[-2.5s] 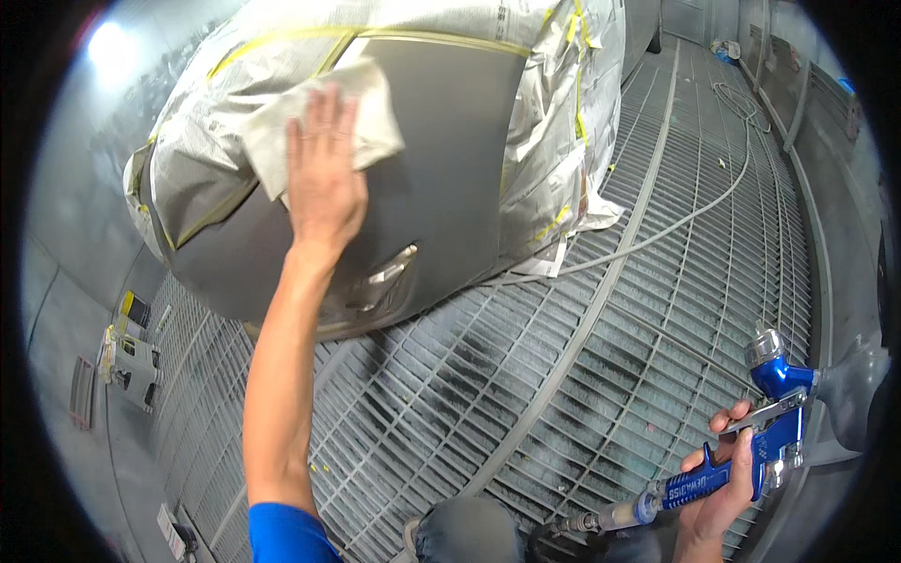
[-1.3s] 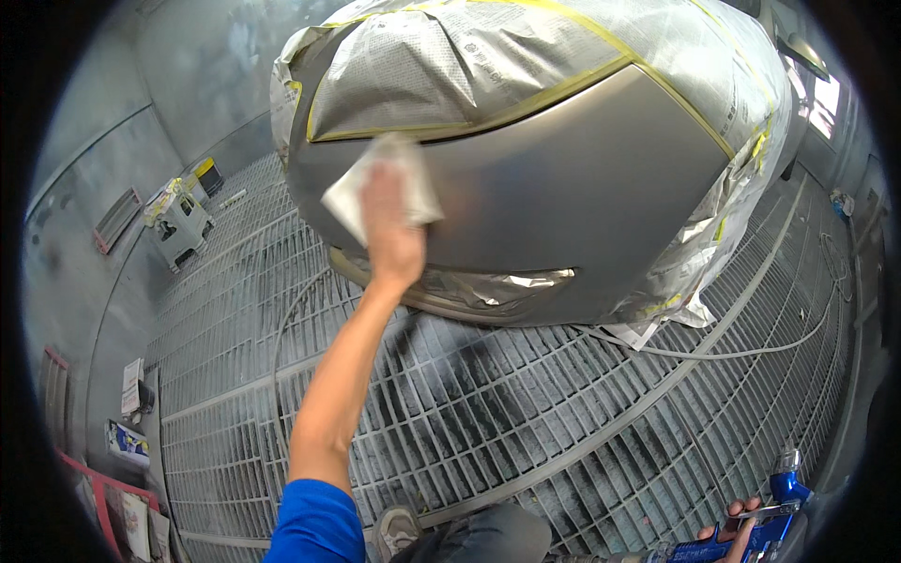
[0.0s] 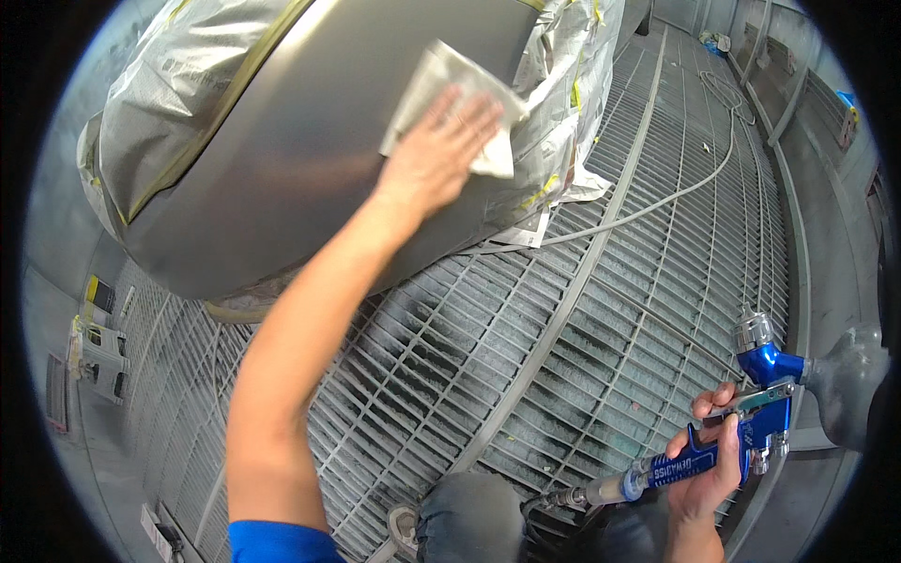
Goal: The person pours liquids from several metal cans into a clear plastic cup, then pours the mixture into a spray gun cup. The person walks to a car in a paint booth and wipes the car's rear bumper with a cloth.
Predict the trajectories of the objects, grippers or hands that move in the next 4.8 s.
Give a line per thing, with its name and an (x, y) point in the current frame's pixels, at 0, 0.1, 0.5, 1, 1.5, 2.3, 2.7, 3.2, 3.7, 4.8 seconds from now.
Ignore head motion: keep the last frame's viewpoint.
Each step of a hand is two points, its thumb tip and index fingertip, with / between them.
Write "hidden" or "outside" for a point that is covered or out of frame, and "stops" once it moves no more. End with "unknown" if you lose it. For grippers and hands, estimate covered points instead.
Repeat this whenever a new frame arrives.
white wiping cloth: (453, 113) (465, 178) (398, 277) (320, 392) (317, 306) (275, 235) (116, 247) (106, 212) (106, 200) (169, 294)
blue spray gun with gray cup: (770, 401) (769, 399) (777, 398) (773, 387) (725, 337) (633, 400) (621, 425) (620, 427) (581, 420) (571, 413)
left hand: (459, 158)/(494, 122) (462, 212)/(492, 182) (386, 300)/(416, 273) (300, 369)/(311, 371) (329, 301)/(321, 304) (293, 229)/(244, 204) (120, 229)/(111, 211) (117, 203)/(112, 172) (119, 192)/(112, 165) (163, 281)/(173, 278)
right hand: (733, 415)/(724, 385) (735, 418)/(724, 390) (744, 415)/(730, 390) (742, 401)/(733, 373) (703, 353)/(691, 333) (590, 437)/(585, 401) (579, 457)/(573, 426) (579, 450)/(567, 417) (553, 455)/(547, 422) (545, 479)/(550, 434)

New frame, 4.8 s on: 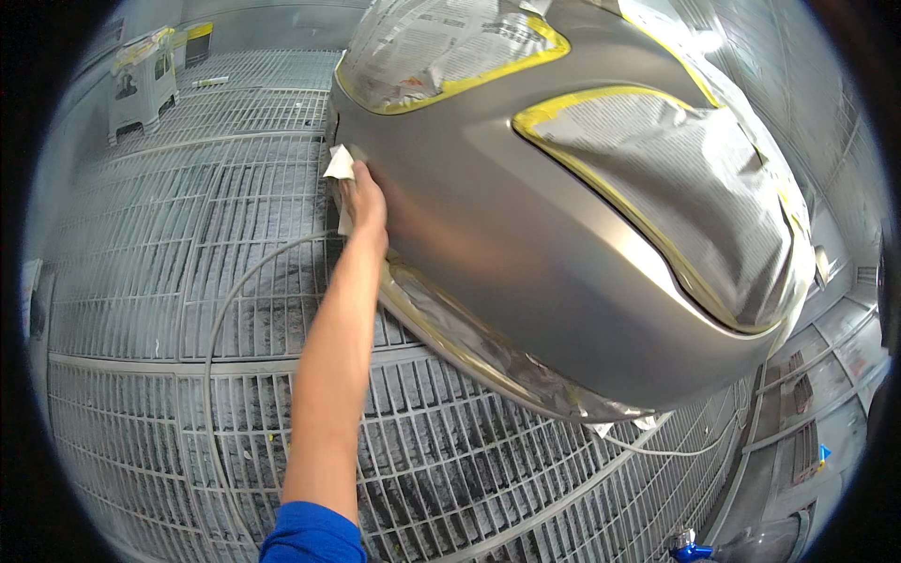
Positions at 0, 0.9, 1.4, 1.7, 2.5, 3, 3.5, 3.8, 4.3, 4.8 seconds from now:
white wiping cloth: (342, 176) (574, 227) (728, 348) (651, 404) hidden hidden hidden outside outside outside
blue spray gun with gray cup: (690, 553) outside outside outside hidden hidden hidden hidden outside outside
gray air hose: (662, 453) (662, 453) (662, 453) (662, 453) (236, 258) (228, 176) (230, 76) (249, 38) (261, 19) (271, 7)
left hand: (362, 164)/(358, 167) (586, 278)/(606, 236) (709, 386)/(726, 368) (631, 420)/(656, 409) unknown

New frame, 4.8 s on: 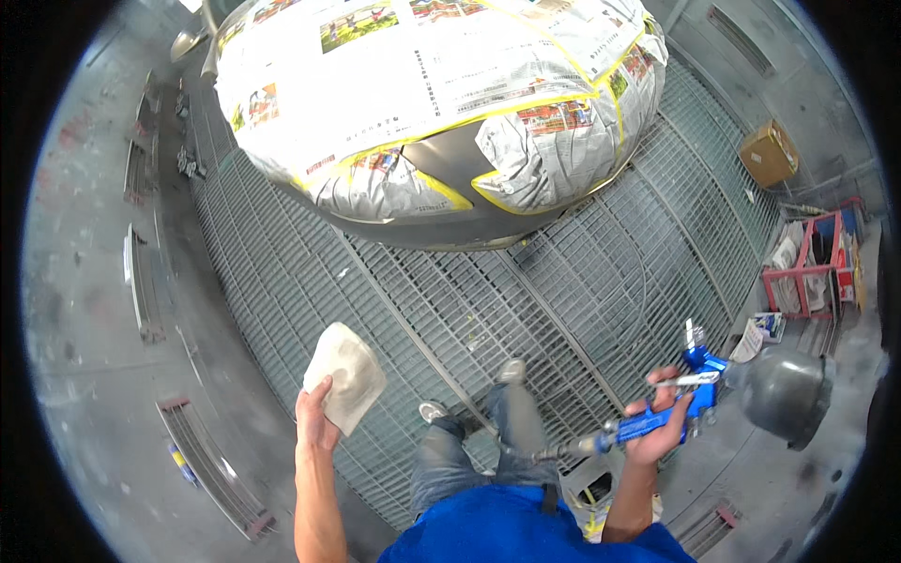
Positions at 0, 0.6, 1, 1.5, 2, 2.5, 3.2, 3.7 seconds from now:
white wiping cloth: (345, 376) (426, 159) (457, 202) (453, 158) (521, 207) (505, 201) (420, 217) (293, 186)
blue spray gun with gray cup: (705, 383) (498, 351) (487, 346) (503, 344) (512, 347) (521, 345) (506, 333) (469, 334)
gray air hose: (641, 289) (596, 279) (596, 279) (596, 279) (596, 279) (596, 279) (596, 279) hidden
left hand: (325, 381)/(333, 365) (454, 170)/(448, 148) (462, 214)/(476, 198) (463, 171)/(476, 158) (510, 225)/(533, 216) (497, 228)/(523, 216) (426, 237)/(444, 230) (310, 186)/(292, 175)
right hand: (688, 391)/(670, 367) (489, 356)/(483, 345) (476, 351)/(472, 340) (490, 347)/(485, 338) (498, 353)/(491, 343) (507, 348)/(501, 338) (498, 337)/(488, 331) (456, 339)/(462, 332)

